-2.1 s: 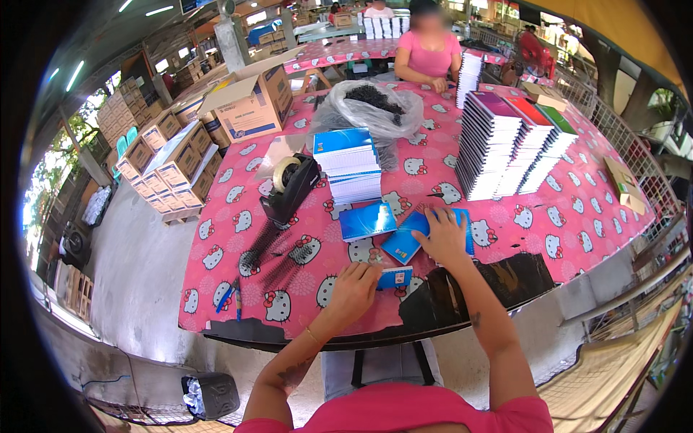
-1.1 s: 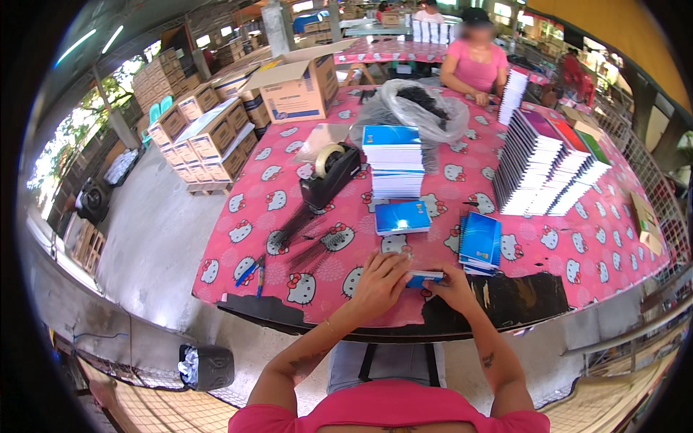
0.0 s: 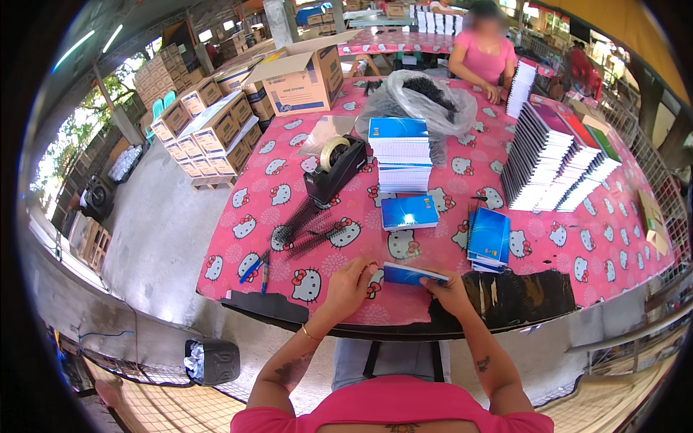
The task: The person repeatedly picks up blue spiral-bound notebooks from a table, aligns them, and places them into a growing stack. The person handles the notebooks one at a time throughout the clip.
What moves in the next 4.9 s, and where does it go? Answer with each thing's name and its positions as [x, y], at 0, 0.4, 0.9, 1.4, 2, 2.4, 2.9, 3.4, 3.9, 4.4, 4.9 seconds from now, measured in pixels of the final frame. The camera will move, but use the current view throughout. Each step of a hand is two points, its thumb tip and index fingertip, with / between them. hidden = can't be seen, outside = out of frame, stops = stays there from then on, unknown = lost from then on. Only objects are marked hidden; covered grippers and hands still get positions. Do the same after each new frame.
blue spiral notebook: [415, 276] [414, 276] [416, 282] [416, 281] [421, 285] [418, 293] [425, 285] [423, 292] [418, 294] [412, 288] [410, 281]
black spiral coil: [368, 267] [372, 266] [376, 267] [374, 253] [388, 262] [391, 266] [393, 253] [406, 271] [408, 276] [399, 271] [408, 268]
left hand: [372, 267]/[371, 260] [377, 269]/[378, 260] [388, 277]/[388, 265] [403, 285]/[390, 248] [401, 275]/[403, 265] [403, 284]/[404, 267] [417, 305]/[409, 267] [421, 302]/[412, 267] [416, 301]/[412, 263] [425, 311]/[418, 270] [429, 318]/[426, 278]
right hand: [422, 282]/[418, 271] [422, 282]/[418, 271] [424, 285]/[421, 276] [423, 282]/[422, 272] [428, 287]/[426, 276] [425, 295]/[423, 283] [429, 287]/[427, 278] [421, 296]/[419, 286] [420, 296]/[418, 286] [416, 292]/[415, 279] [419, 286]/[416, 275]

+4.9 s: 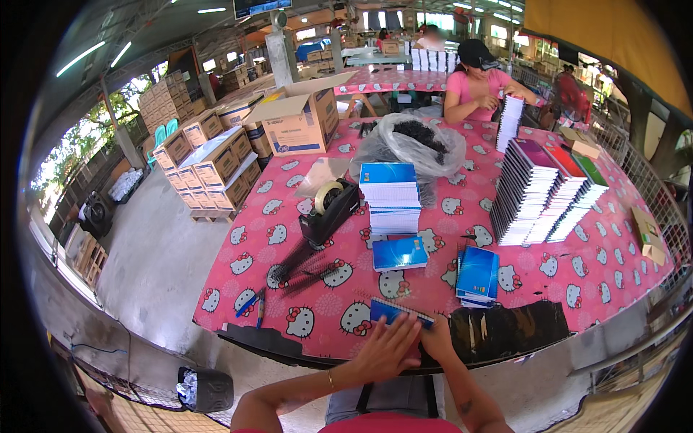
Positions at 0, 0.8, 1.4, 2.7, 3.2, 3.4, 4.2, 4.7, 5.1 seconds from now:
blue spiral notebook: [401, 318] [411, 322] [402, 323] [482, 272] stops
blue spiral notebook: [400, 252] [400, 252] [400, 252] [422, 312] [470, 291] [458, 304] [413, 328] [416, 321] [413, 318]
white punched sheet: hidden hidden hidden [409, 280] [420, 297] [410, 353] hidden hidden hidden
left hand: [420, 353]/[416, 315] [413, 323]/[417, 312] [413, 325]/[416, 314] [399, 309]/[408, 295] [410, 321]/[412, 295] [392, 370]/[403, 354] [398, 332]/[399, 318] [338, 285]/[335, 272] [335, 275]/[332, 268]
right hand: [410, 323]/[407, 312] [424, 327]/[427, 311] [427, 324]/[426, 320] [426, 317]/[430, 303] [480, 303]/[491, 297] [468, 313]/[477, 306] [416, 333]/[426, 317] [422, 327]/[422, 318] [418, 324]/[418, 315]

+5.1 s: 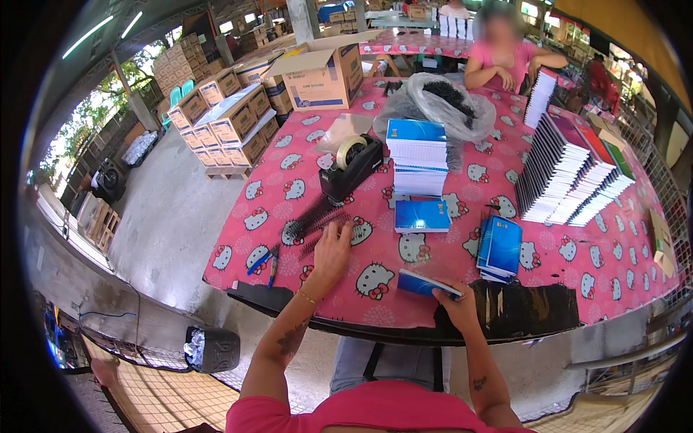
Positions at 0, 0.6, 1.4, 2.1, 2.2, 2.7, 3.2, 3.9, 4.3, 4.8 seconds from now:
black spiral coil: [330, 225] [382, 271] [380, 255] [403, 265] [404, 261] [422, 273] hidden hidden hidden hidden
left hand: [351, 235]/[350, 227] [389, 276]/[393, 265] [417, 300]/[413, 267] [429, 299]/[426, 257] [427, 307]/[426, 265] [438, 311]/[437, 271] [431, 317]/[436, 287] [436, 300]/[440, 279] [438, 306]/[443, 278] [439, 301]/[442, 286]
right hand: [434, 292]/[434, 283] [434, 293]/[433, 282] [436, 294]/[436, 286] [435, 294]/[437, 284] [435, 294]/[436, 286] [433, 297]/[432, 285] [429, 302]/[430, 290] stops

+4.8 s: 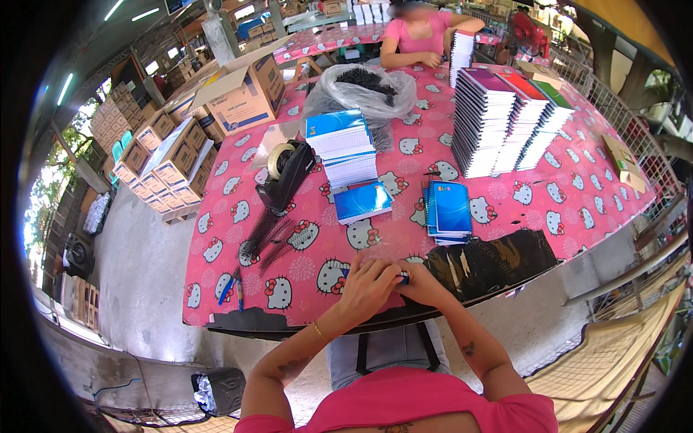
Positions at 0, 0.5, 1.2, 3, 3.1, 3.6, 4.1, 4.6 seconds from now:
blue spiral notebook: [390, 278] [387, 281] [450, 204] stops
blue spiral notebook: [363, 201] [363, 201] [363, 198] [391, 268] [391, 267] [390, 277] stops
black spiral coil: hidden hidden hidden [340, 263] [340, 262] [344, 265] [346, 247] [377, 258]
left hand: [400, 279]/[398, 264] [394, 280]/[393, 268] [357, 221]/[362, 207] [350, 269]/[349, 262] [350, 268]/[349, 261] [361, 274]/[357, 262] [386, 295]/[369, 261] [392, 296]/[376, 261]
right hand: [392, 286]/[387, 273] [410, 280]/[409, 274] [441, 230]/[446, 202] [400, 274]/[393, 261] [400, 273]/[393, 260] [400, 280]/[394, 269] [401, 275]/[397, 264] [397, 280]/[392, 269]

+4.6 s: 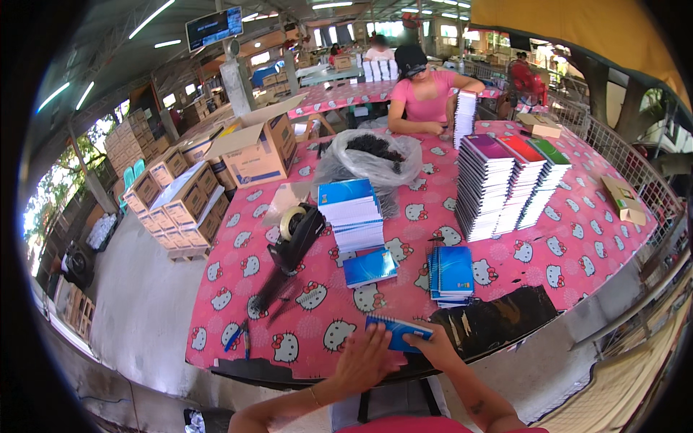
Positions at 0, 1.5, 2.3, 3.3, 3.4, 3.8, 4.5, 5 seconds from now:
blue spiral notebook: [398, 333] [393, 333] [398, 333] [449, 282] [464, 262] [456, 268] stops
blue spiral notebook: [370, 267] [370, 267] [370, 267] [370, 267] [371, 264] [389, 299] [397, 324] [391, 325]
black spiral coil: hidden hidden hidden hidden hidden hidden [282, 295] [342, 321]
left hand: [395, 353]/[382, 320] [399, 341]/[398, 322] [398, 335]/[398, 324] [389, 281]/[389, 266] [370, 276]/[373, 263] [374, 306]/[379, 291] [290, 299]/[285, 294] [348, 322]/[347, 316]
right hand: [401, 338]/[397, 328] [395, 341]/[390, 331] [403, 338]/[401, 323] [453, 285]/[460, 269] [465, 268]/[477, 248] [413, 311]/[424, 276] [403, 326]/[400, 315] [399, 331]/[395, 320]

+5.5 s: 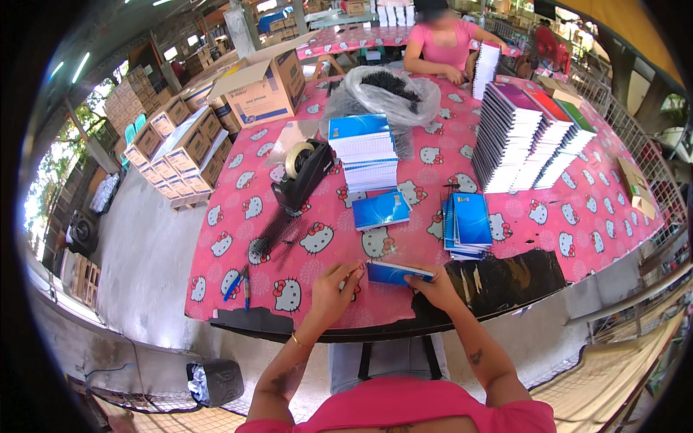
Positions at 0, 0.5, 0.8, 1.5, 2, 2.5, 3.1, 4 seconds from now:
blue spiral notebook: [398, 275] [399, 275] [398, 276] [403, 284] [400, 290] [401, 291] [403, 288] [400, 282]
black spiral coil: [352, 266] [351, 267] [350, 263] [350, 260] [375, 274] [376, 276] [376, 271] hidden
left hand: [360, 273]/[360, 264] [353, 270]/[351, 270] [361, 272]/[360, 263] [389, 295]/[377, 260] [385, 284]/[384, 273] [386, 289]/[385, 277] [391, 282]/[382, 252] [412, 311]/[404, 273]
right hand: [407, 280]/[402, 267] [408, 281]/[402, 268] [408, 282]/[403, 270] [407, 286]/[404, 273] stops

